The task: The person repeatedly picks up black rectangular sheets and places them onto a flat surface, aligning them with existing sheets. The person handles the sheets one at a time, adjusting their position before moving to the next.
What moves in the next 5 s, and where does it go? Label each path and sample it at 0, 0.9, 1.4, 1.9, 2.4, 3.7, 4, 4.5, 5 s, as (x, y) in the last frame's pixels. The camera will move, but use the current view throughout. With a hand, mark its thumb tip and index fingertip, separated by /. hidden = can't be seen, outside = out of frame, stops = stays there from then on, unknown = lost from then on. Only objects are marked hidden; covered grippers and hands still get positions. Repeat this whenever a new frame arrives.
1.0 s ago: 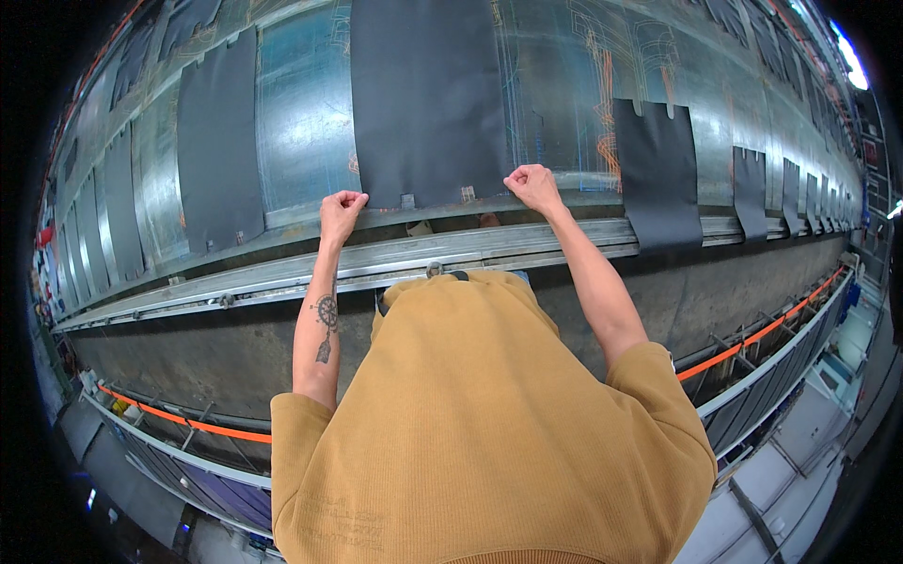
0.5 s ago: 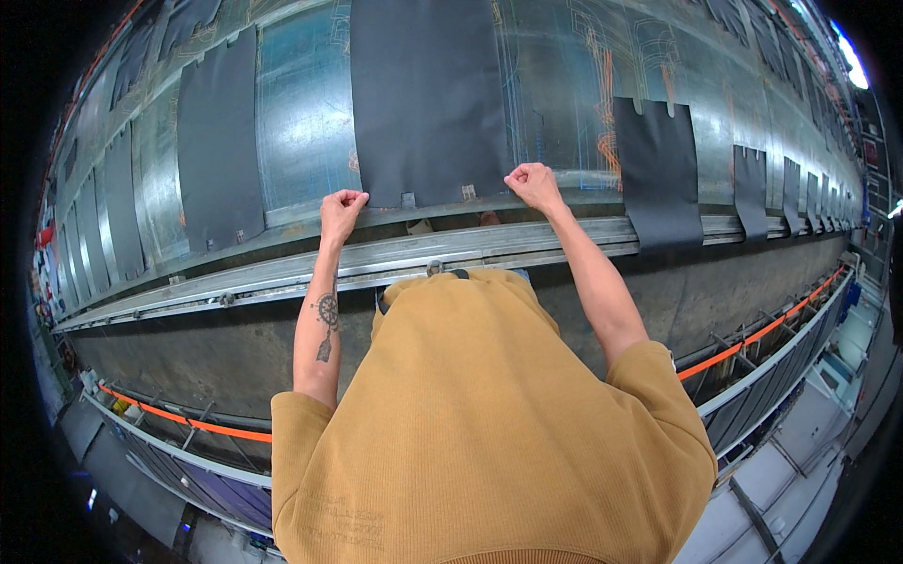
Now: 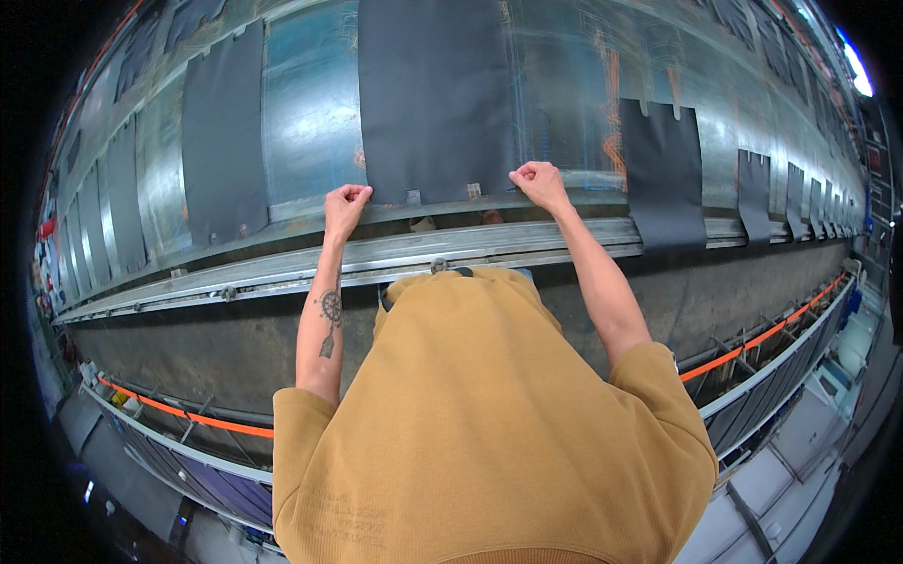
right hand: (512, 174)/(520, 176) (511, 165)/(522, 168) (498, 56)/(504, 60) (494, 13)/(500, 16) stops

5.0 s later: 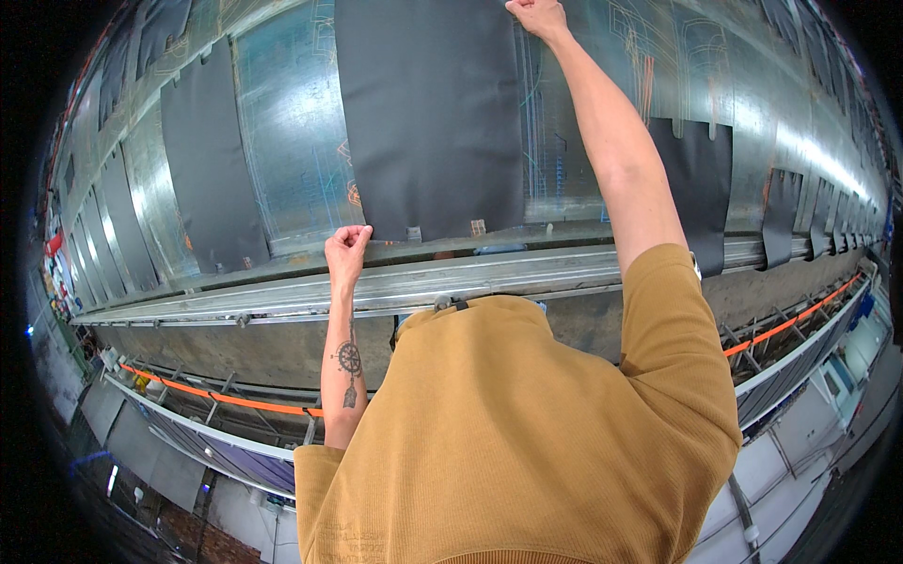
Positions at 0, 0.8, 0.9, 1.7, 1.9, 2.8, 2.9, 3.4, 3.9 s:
black rectangular notched sheet: (697, 192) (697, 192) (697, 192) (697, 192) (697, 192) (697, 192) (697, 192) (689, 196) (709, 226)
left hand: (368, 228)/(365, 232) (372, 232)/(368, 238) (370, 229)/(364, 233) (432, 161)/(408, 127) (467, 202)/(446, 164) (635, 264)/(612, 258) (652, 265)/(629, 260) (673, 268)/(666, 253) (692, 302)/(690, 273)
right hand: (509, 3)/(516, 5) (409, 194)/(385, 159) (375, 115)/(372, 70) (463, 169)/(473, 130) (489, 229)/(506, 193) (715, 268)/(726, 280) (710, 264)/(720, 270) (708, 259)/(712, 263) (733, 281)/(723, 286)

